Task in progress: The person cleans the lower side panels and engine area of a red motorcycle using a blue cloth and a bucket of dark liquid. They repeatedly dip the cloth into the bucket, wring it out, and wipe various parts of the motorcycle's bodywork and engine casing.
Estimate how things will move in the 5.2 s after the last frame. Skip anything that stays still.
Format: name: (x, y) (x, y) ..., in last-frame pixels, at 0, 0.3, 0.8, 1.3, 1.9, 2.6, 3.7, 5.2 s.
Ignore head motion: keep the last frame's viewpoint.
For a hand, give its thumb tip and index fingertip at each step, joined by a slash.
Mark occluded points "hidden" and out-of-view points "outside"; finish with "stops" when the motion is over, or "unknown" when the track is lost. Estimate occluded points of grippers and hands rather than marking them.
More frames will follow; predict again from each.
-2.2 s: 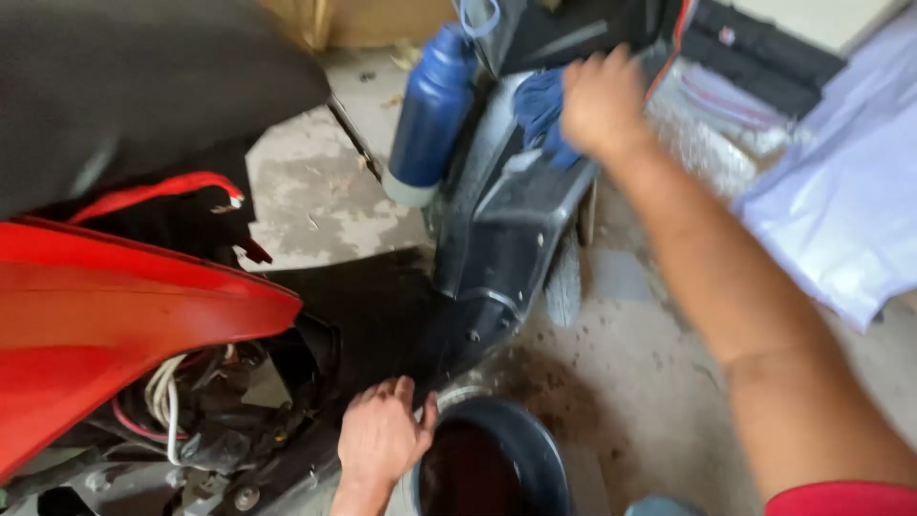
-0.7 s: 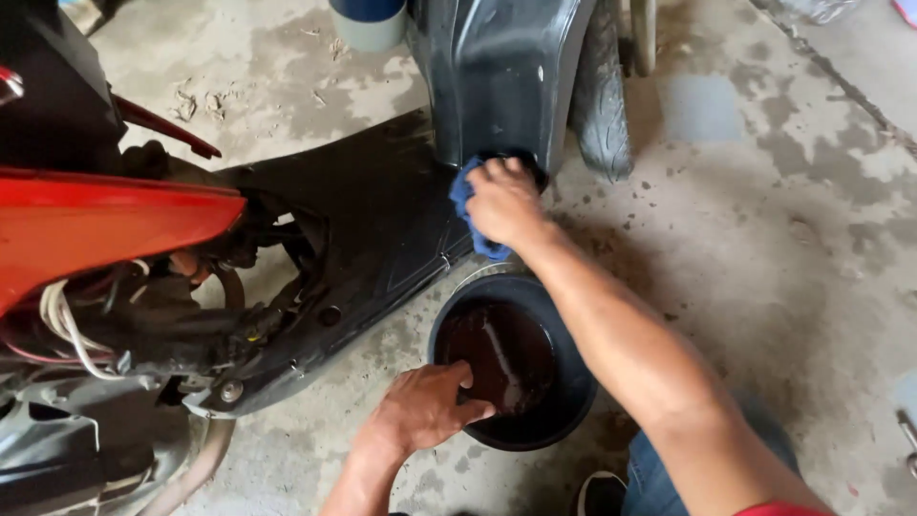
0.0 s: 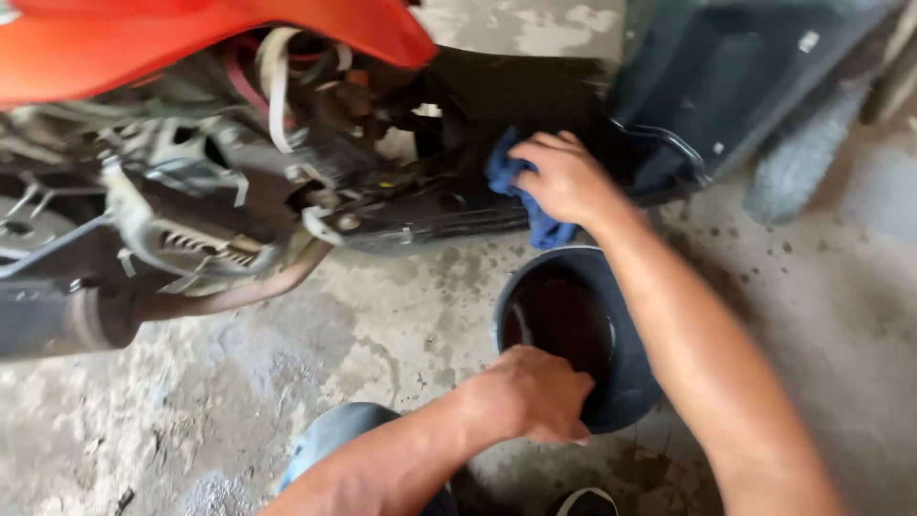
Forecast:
blue cloth: (521, 183) (548, 185) (514, 207) (476, 193) (545, 162) (632, 203) (716, 206) (616, 327)
left hand: (591, 439)/(577, 396) (587, 435)/(572, 391) (571, 423)/(549, 394) (581, 423)/(557, 387) (570, 421)/(546, 388) (577, 437)/(577, 392) (562, 407)/(546, 367) (679, 320)/(661, 323)
right hand: (516, 177)/(509, 157) (539, 170)/(542, 152) (521, 196)/(506, 178) (490, 188)/(479, 173) (549, 177)/(557, 181) (644, 153)/(639, 158) (716, 154)/(740, 186) (608, 346)/(616, 319)

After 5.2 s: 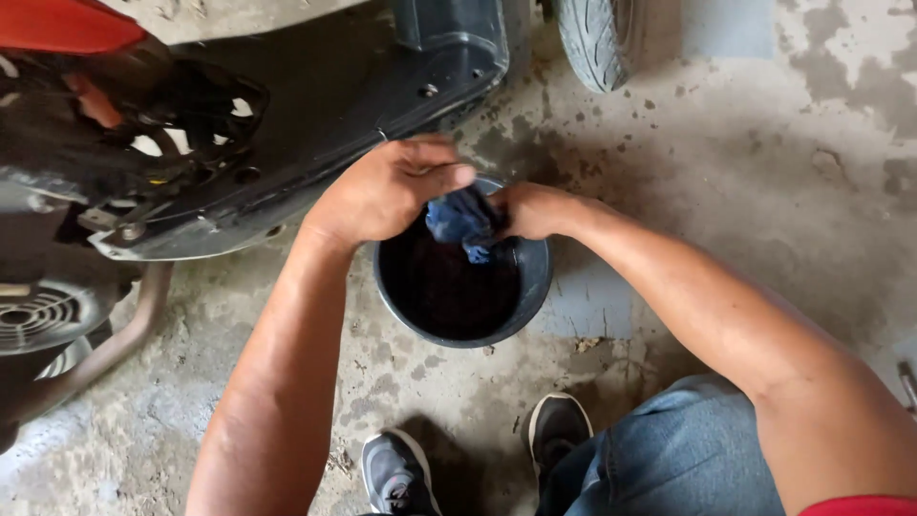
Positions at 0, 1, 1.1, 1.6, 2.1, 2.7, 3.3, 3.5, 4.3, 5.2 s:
blue cloth: (461, 221) (459, 193) (458, 189) (447, 244) (447, 204) (481, 202) (483, 181) (466, 220) (457, 167) (493, 163)
left hand: (466, 178)/(459, 190) (463, 229)/(441, 201) (467, 226)/(448, 209) (416, 199)/(464, 212) (437, 185)/(431, 194) (493, 208)/(472, 195) (459, 201)/(436, 186) (455, 186)/(479, 191) (464, 160)/(443, 147) (510, 153)/(488, 150)
right hand: (485, 247)/(490, 220) (498, 169)/(525, 181) (495, 152)/(498, 171) (445, 254)/(436, 243) (447, 182)/(447, 184) (475, 179)/(464, 188) (471, 173)/(490, 151) (455, 225)/(456, 209) (462, 131)/(453, 147) (483, 129)/(494, 156)

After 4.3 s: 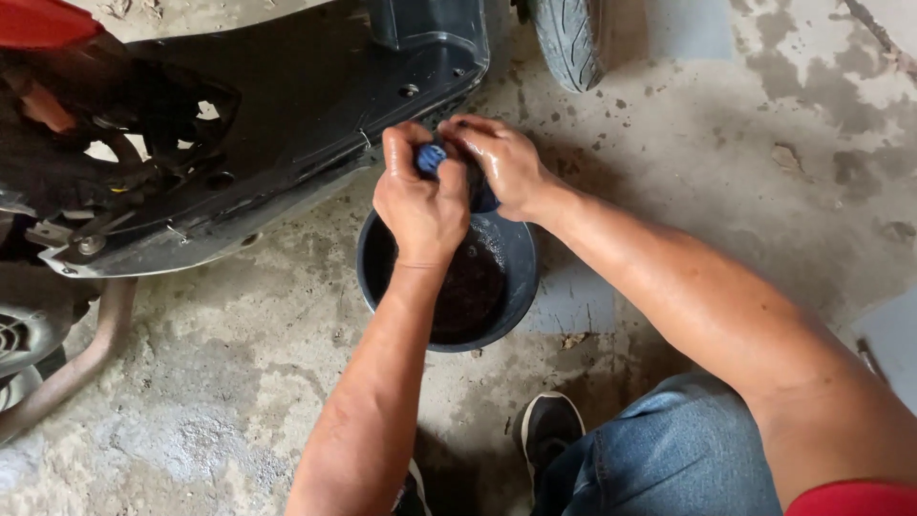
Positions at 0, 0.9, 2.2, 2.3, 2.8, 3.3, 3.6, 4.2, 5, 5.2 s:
blue cloth: (441, 162) (480, 156) (435, 164) (428, 143) hidden hidden hidden hidden (425, 214) (422, 192)
left hand: (449, 154)/(428, 141) (498, 146)/(475, 142) (397, 135)/(420, 146) (414, 130)/(420, 140) (534, 158)/(532, 183) (542, 300)/(523, 311) (538, 341)/(521, 350) (524, 338)/(508, 342) (399, 190)/(397, 227) (393, 176)/(377, 201)
right hand: (445, 126)/(436, 142) (467, 123)/(479, 151) (405, 161)/(425, 156) (404, 135)/(418, 137) (451, 132)/(454, 151) (418, 266)/(449, 279) (425, 307)/(437, 331) (422, 306)/(450, 307) (451, 172)/(453, 173) (467, 162)/(468, 156)

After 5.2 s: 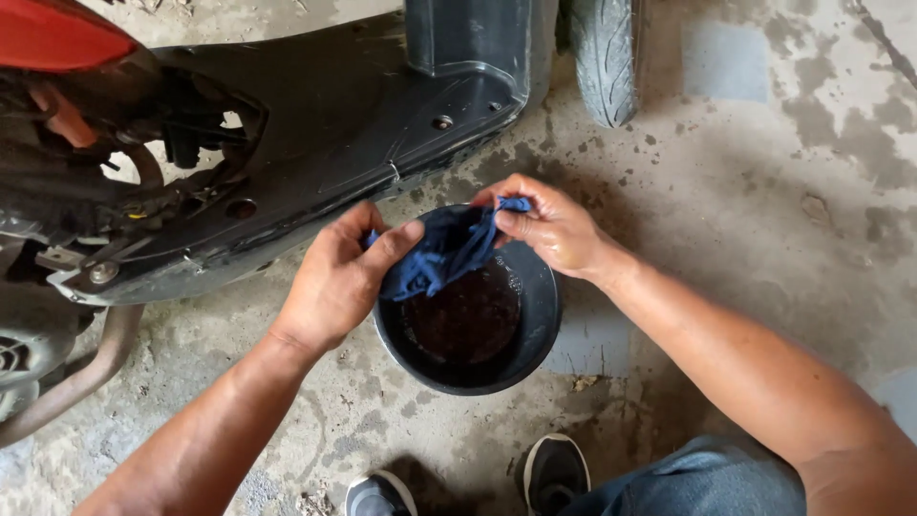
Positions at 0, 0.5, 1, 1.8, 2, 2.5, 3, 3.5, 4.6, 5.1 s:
blue cloth: (447, 247) (481, 218) (472, 244) (395, 339) (393, 347) (493, 245) (618, 239) (618, 220) (408, 28) (624, 31)
left hand: (419, 233)/(400, 256) (452, 236)/(413, 213) (427, 283)/(425, 216) (430, 323)/(403, 302) (407, 319)/(400, 332) (523, 320)/(511, 247) (380, 321)/(351, 318) (442, 298)/(421, 295) outside (431, 305)/(424, 281)
right hand: (496, 217)/(498, 209) (514, 222)/(492, 191) (508, 211)/(487, 208) (516, 278)/(526, 261) (526, 291)/(524, 285) (568, 228)/(497, 211) (602, 219)/(601, 212) (633, 153)/(574, 175) (582, 8)/outside (686, 2)/outside

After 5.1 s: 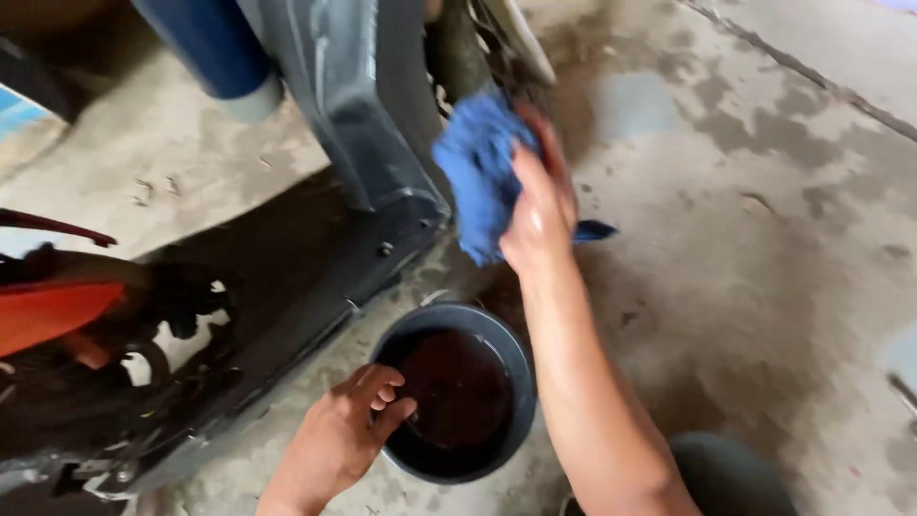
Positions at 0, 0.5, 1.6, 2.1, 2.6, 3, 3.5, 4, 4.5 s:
blue cloth: (484, 172) (448, 161) (441, 15) outside (458, 208) (477, 233) (413, 48) (421, 109) (427, 30)
left hand: (407, 410)/(398, 390) (398, 388)/(397, 390) unknown
right hand: (516, 147)/(519, 111) (428, 138)/(432, 115) outside outside (428, 158)/(427, 121) (514, 227)/(476, 216) (405, 83)/(427, 31) (426, 124)/(430, 84) (435, 30)/(438, 7)

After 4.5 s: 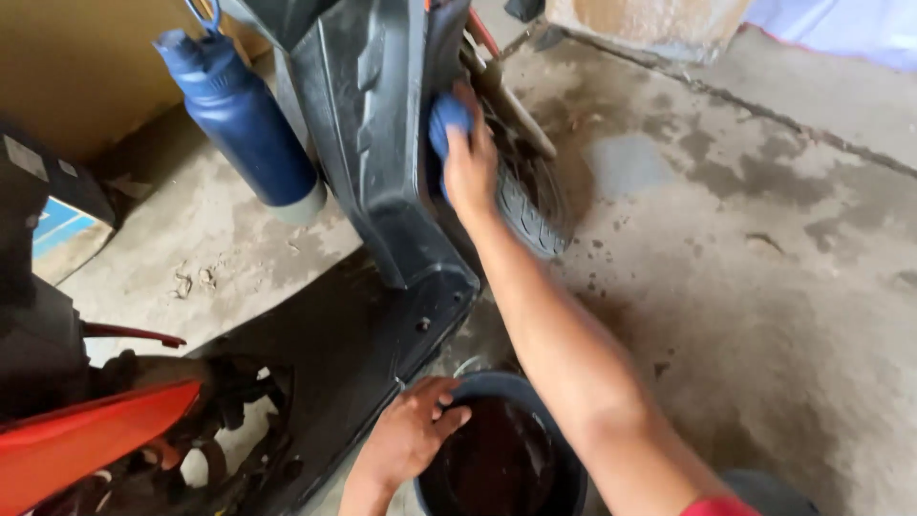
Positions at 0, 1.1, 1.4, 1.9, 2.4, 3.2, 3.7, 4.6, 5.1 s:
blue cloth: (449, 129) (476, 302) (489, 262) (492, 270) (485, 247) (433, 122) outside (442, 119) outside
left hand: (466, 408)/(462, 384) (469, 411)/(464, 388) (459, 414)/(455, 397) (464, 417)/(462, 395) (463, 419)/(460, 401) (475, 414)/(471, 399) (472, 414)/(472, 394) (438, 425)/(462, 409) unknown
right hand: (457, 129)/(455, 110) (494, 289)/(481, 295) (495, 246)/(488, 250) (501, 249)/(492, 261) (489, 229)/(486, 235) (430, 118)/(448, 77) outside (449, 124)/(457, 71) outside

